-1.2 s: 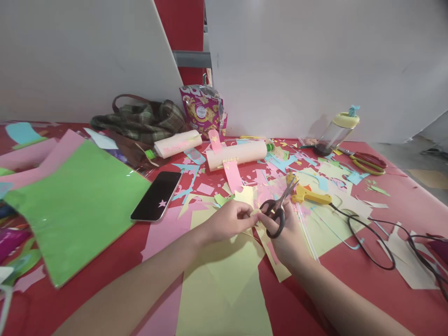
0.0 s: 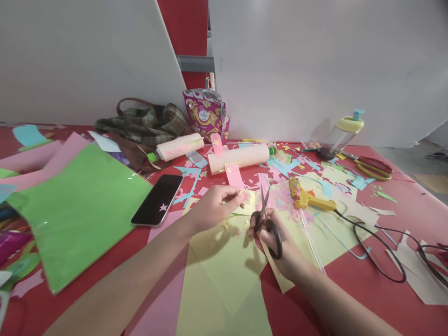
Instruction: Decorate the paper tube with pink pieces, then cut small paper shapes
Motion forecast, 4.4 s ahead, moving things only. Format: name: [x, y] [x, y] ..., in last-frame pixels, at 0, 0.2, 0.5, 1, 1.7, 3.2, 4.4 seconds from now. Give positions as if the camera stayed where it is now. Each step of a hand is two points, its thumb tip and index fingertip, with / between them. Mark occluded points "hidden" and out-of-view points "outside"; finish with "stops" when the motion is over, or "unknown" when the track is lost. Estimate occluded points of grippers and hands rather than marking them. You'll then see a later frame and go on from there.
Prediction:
black-handled scissors: [264, 217] [259, 221] [259, 221] [255, 225] [252, 227] [253, 229] [254, 225]
small pink paper piece: [243, 196] [247, 192] [252, 196] [247, 202] [244, 205] stops
left hand: [247, 196]/[236, 210] [248, 194]/[235, 205] [248, 200]/[234, 207] [243, 204]/[233, 216] [241, 205]/[232, 219] [242, 206]/[230, 218] [247, 205]/[238, 222]
right hand: [260, 231]/[264, 225] [265, 240]/[261, 225] [265, 240]/[255, 225] [262, 241]/[256, 231] [261, 244]/[256, 235] stops

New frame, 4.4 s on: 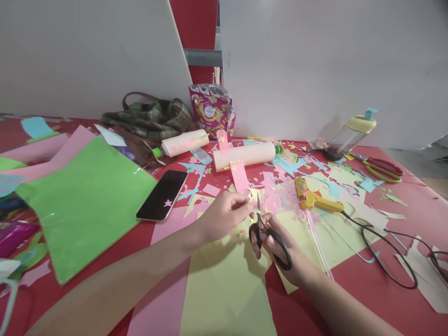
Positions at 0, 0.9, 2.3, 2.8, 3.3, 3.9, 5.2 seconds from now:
black-handled scissors: [262, 225] [282, 215] [261, 225] stops
small pink paper piece: [254, 205] [264, 221] [253, 209] stops
left hand: [255, 204]/[245, 221] [262, 223]/[250, 235] [256, 207]/[238, 219] [256, 208]/[247, 224] [255, 207]/[252, 225] [258, 208]/[255, 226] [256, 206]/[249, 226]
right hand: [269, 241]/[265, 235] [268, 222]/[281, 217] [269, 240]/[267, 235] [270, 240]/[265, 238] [269, 238]/[266, 239] [268, 237]/[265, 238] [261, 235]/[264, 237]

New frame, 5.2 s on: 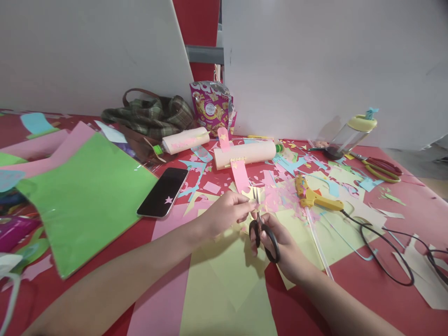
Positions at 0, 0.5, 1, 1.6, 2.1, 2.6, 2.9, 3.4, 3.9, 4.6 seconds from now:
black-handled scissors: [260, 221] [277, 213] [273, 216] [273, 215] [281, 212] [272, 215] [261, 223] [259, 225] [260, 224] [257, 228]
small pink paper piece: [255, 205] [262, 225] [259, 227] [260, 227] [263, 221] [254, 207] [249, 195] [252, 207] stops
left hand: [257, 203]/[250, 223] [263, 227]/[252, 242] [260, 225]/[248, 235] [260, 230]/[250, 239] [268, 225]/[248, 231] [259, 208]/[240, 216] [252, 197]/[237, 211] [254, 208]/[237, 219] [254, 209]/[240, 220] [251, 210]/[236, 221]
right hand: [261, 232]/[264, 234] [265, 223]/[275, 217] [261, 230]/[273, 220] [261, 229]/[273, 218] [268, 222]/[279, 214] [262, 229]/[271, 221] [265, 240]/[265, 232] [267, 243]/[261, 235] [266, 242]/[261, 235] [265, 243]/[264, 239]

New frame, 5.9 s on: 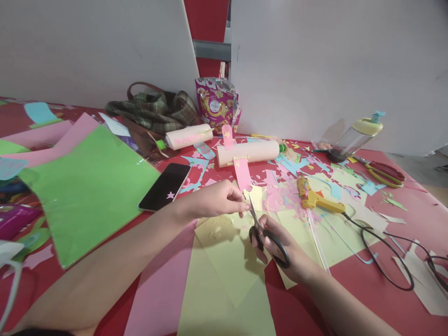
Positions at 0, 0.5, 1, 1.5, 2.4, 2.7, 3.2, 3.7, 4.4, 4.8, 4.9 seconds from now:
black-handled scissors: [259, 229] [258, 225] [259, 223] [260, 222] [263, 221] [263, 221] [263, 220] [262, 220] [266, 218] [277, 218] [277, 218]
small pink paper piece: [249, 205] [250, 206] [252, 207] [254, 207] [260, 206] [259, 207] [260, 205] [260, 204] [259, 210] [260, 230] [260, 230]
left hand: [252, 210]/[236, 218] [253, 209]/[241, 220] [255, 208]/[247, 222] [258, 208]/[248, 221] [262, 207]/[259, 225] [261, 206]/[255, 223] [260, 207]/[252, 222] [262, 206]/[251, 220] [262, 207]/[256, 223] [263, 236]/[253, 246] [263, 235]/[253, 247]
right hand: [264, 238]/[266, 237] [265, 238]/[263, 235] [268, 239]/[264, 236] [268, 237]/[262, 237] [268, 234]/[266, 234] [268, 233]/[266, 235] [264, 233]/[265, 235] [262, 232]/[265, 234] [263, 225]/[272, 223] [264, 227]/[278, 217] [264, 230]/[277, 217]

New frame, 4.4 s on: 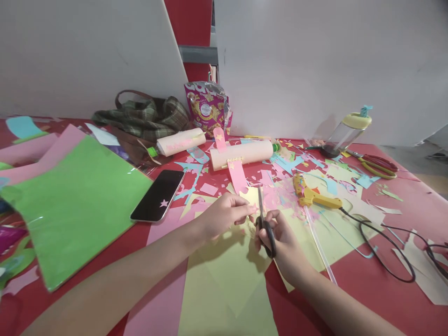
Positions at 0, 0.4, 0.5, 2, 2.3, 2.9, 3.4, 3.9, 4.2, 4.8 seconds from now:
black-handled scissors: [262, 219] [273, 219] [274, 218] [277, 214] stops
small pink paper piece: [255, 212] [256, 232] [257, 232] [259, 225] stops
left hand: [257, 209]/[252, 226] [260, 239]/[250, 250] [260, 238]/[251, 251] [264, 222]/[248, 233] [261, 221]/[247, 233] [261, 222]/[249, 234] [257, 212]/[245, 227] [261, 222]/[251, 233] stops
right hand: [259, 227]/[269, 225] [261, 229]/[275, 218] [260, 232]/[274, 218] [263, 223]/[277, 214] stops

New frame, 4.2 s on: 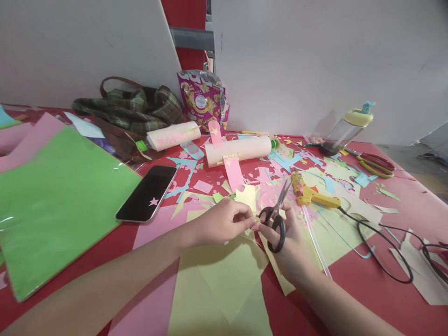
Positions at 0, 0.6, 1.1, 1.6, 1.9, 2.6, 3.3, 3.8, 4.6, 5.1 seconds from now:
black-handled scissors: [276, 215] [276, 215] [259, 219] [252, 228] stops
small pink paper piece: [255, 225] [254, 225] [242, 194] [243, 198] [244, 201] [245, 203] [244, 202] [243, 202] stops
left hand: [259, 221]/[248, 232] [258, 222]/[249, 233] [241, 193]/[235, 203] [241, 200]/[237, 211] [242, 203]/[238, 214] [241, 204]/[238, 215] [240, 203]/[240, 213] [241, 203]/[238, 214] [244, 206]/[237, 216] [245, 206]/[239, 215]
right hand: [261, 224]/[276, 213] [260, 224]/[275, 214] [261, 231]/[262, 226] [256, 243]/[255, 232] [258, 243]/[253, 232] [258, 239]/[252, 230] [257, 239]/[253, 230] [255, 241]/[254, 234] stops

